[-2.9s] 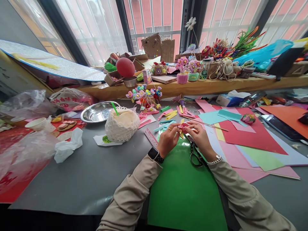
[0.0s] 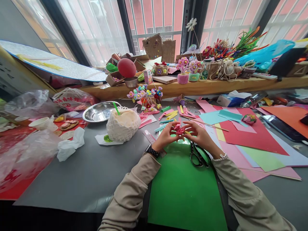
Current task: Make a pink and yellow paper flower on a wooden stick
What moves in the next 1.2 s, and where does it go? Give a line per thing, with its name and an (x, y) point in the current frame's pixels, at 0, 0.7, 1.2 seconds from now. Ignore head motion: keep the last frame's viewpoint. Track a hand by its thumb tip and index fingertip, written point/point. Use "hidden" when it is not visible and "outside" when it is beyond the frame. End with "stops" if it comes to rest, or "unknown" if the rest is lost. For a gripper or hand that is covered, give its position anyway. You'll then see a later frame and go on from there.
right hand: (184, 135)/(182, 123) (184, 134)/(183, 124) (201, 126)/(201, 124)

